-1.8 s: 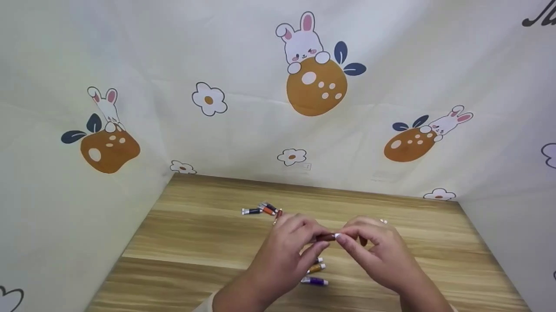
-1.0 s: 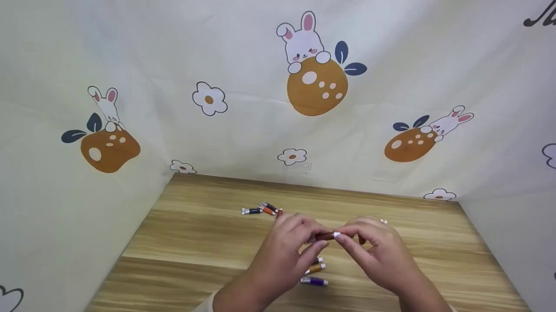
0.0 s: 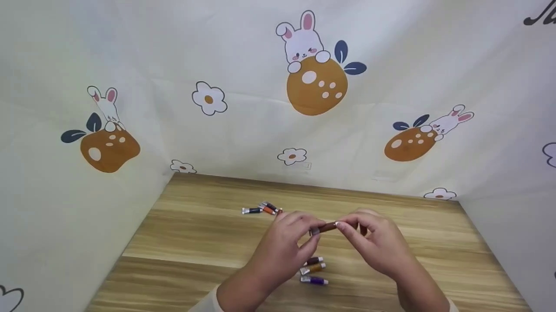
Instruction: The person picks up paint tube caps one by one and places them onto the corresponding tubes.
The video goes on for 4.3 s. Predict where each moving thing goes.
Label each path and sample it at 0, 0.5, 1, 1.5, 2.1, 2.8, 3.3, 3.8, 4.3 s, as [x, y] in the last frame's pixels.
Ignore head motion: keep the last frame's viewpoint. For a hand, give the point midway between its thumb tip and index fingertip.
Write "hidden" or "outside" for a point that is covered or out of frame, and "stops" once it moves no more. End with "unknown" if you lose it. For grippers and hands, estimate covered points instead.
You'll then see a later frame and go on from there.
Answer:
brown paint tube with white cap: [324, 228] [321, 224] [313, 244] [306, 249] stops
left hand: [320, 233] [314, 232] [307, 250] [299, 255] [298, 258] [301, 257] [301, 257] [300, 256] [297, 247]
right hand: [333, 228] [336, 218] [346, 208] [352, 206] [366, 201] [371, 214] [370, 222] [375, 224] [381, 226]

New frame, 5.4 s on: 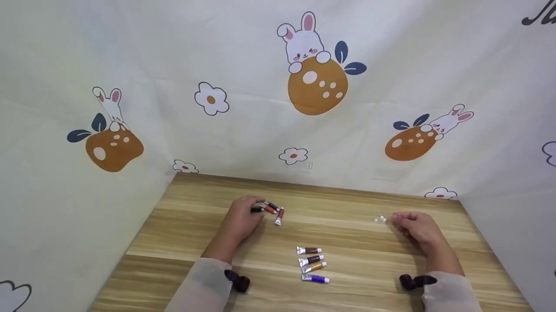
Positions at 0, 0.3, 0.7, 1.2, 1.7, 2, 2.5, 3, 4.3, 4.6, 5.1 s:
black paint tube: [255, 210] [254, 209] [254, 210] [254, 212] [253, 210] [255, 203] [268, 196] [283, 196] [317, 218] [319, 222] [324, 227]
small white cap: [394, 217] [396, 215] [397, 215] [398, 212] [400, 199] [403, 191] [401, 184] [398, 185] [370, 215] [360, 221] [351, 227]
left hand: [262, 210] [255, 209] [253, 212] [253, 216] [252, 214] [255, 207] [267, 200] [282, 201] [313, 224] [317, 227] [321, 232]
right hand: [388, 220] [389, 219] [390, 217] [391, 214] [395, 200] [397, 192] [396, 184] [395, 188] [367, 219] [356, 225] [347, 231]

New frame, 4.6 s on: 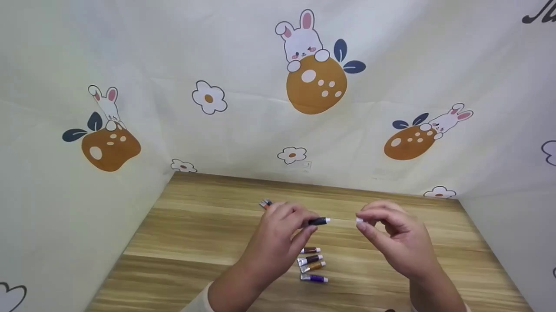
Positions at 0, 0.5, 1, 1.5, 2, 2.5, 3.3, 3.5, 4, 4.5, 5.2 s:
black paint tube: [318, 222] [322, 227] [325, 229] [326, 231] [327, 233] [326, 230] [325, 229] [325, 230] [322, 226] [324, 228] [325, 230]
small white cap: [359, 221] [350, 227] [343, 230] [339, 232] [338, 233] [337, 229] [336, 229] [337, 229] [333, 225] [335, 228] [337, 228]
left hand: [315, 227] [320, 232] [322, 233] [322, 236] [324, 237] [321, 234] [322, 234] [322, 235] [319, 231] [321, 234] [323, 235]
right hand: [355, 225] [346, 231] [339, 235] [335, 236] [337, 239] [341, 227] [332, 234] stops

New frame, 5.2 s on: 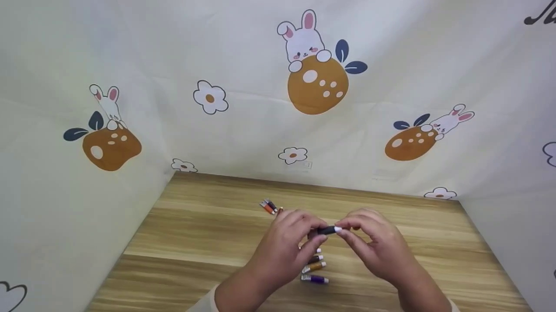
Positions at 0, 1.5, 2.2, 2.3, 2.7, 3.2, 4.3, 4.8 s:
black paint tube: [326, 231] [318, 233] [310, 243] stops
small white cap: [338, 229] [326, 232] [317, 243] stops
left hand: [324, 235] [309, 240] [301, 248] [300, 248] [300, 250] [301, 250] [295, 231] [280, 212]
right hand: [334, 233] [347, 205] [372, 193] [374, 196] [375, 204] [373, 217] [377, 222] [378, 222]

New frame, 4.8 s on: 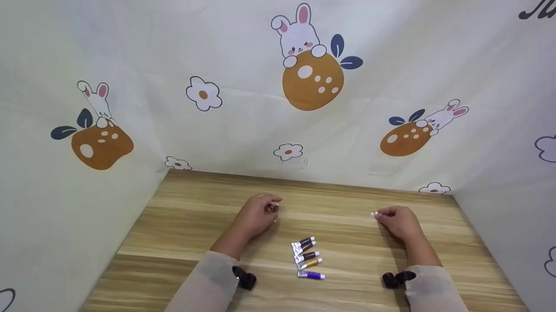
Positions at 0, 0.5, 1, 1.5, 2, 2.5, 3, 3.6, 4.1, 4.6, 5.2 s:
orange paint tube: [264, 207] [264, 209] [264, 211] [266, 213] [263, 213] [260, 201] [263, 191] [271, 188] [276, 188] [281, 187] [289, 192]
small white cap: [380, 214] [379, 214] [379, 214] [381, 212] [388, 208] [394, 203] [393, 196] [389, 187] [387, 183] [381, 183] [378, 187]
left hand: [276, 209] [264, 211] [263, 213] [261, 218] [259, 218] [257, 206] [260, 195] [269, 192] [274, 192] [280, 193] [287, 196]
right hand: [374, 218] [374, 217] [376, 217] [381, 215] [385, 213] [390, 206] [389, 198] [385, 190] [383, 186] [378, 186] [376, 190]

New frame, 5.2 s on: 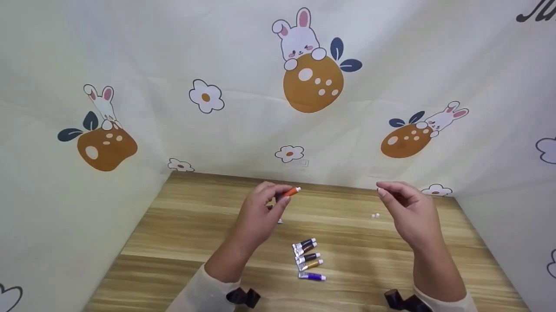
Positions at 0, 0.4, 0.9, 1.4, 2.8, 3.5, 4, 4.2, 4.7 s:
orange paint tube: [290, 192] [299, 198] [307, 206] [318, 221] [329, 237] [325, 230] [328, 232] [328, 232] [325, 228]
small white cap: [378, 188] [376, 192] [368, 206] [360, 228] [341, 237] [337, 229] [339, 232] [339, 232] [335, 228]
left hand: [288, 197] [296, 203] [305, 212] [316, 227] [327, 242] [322, 235] stops
right hand: [376, 191] [374, 196] [365, 211] [356, 232] [339, 244] [337, 239] [335, 237] stops

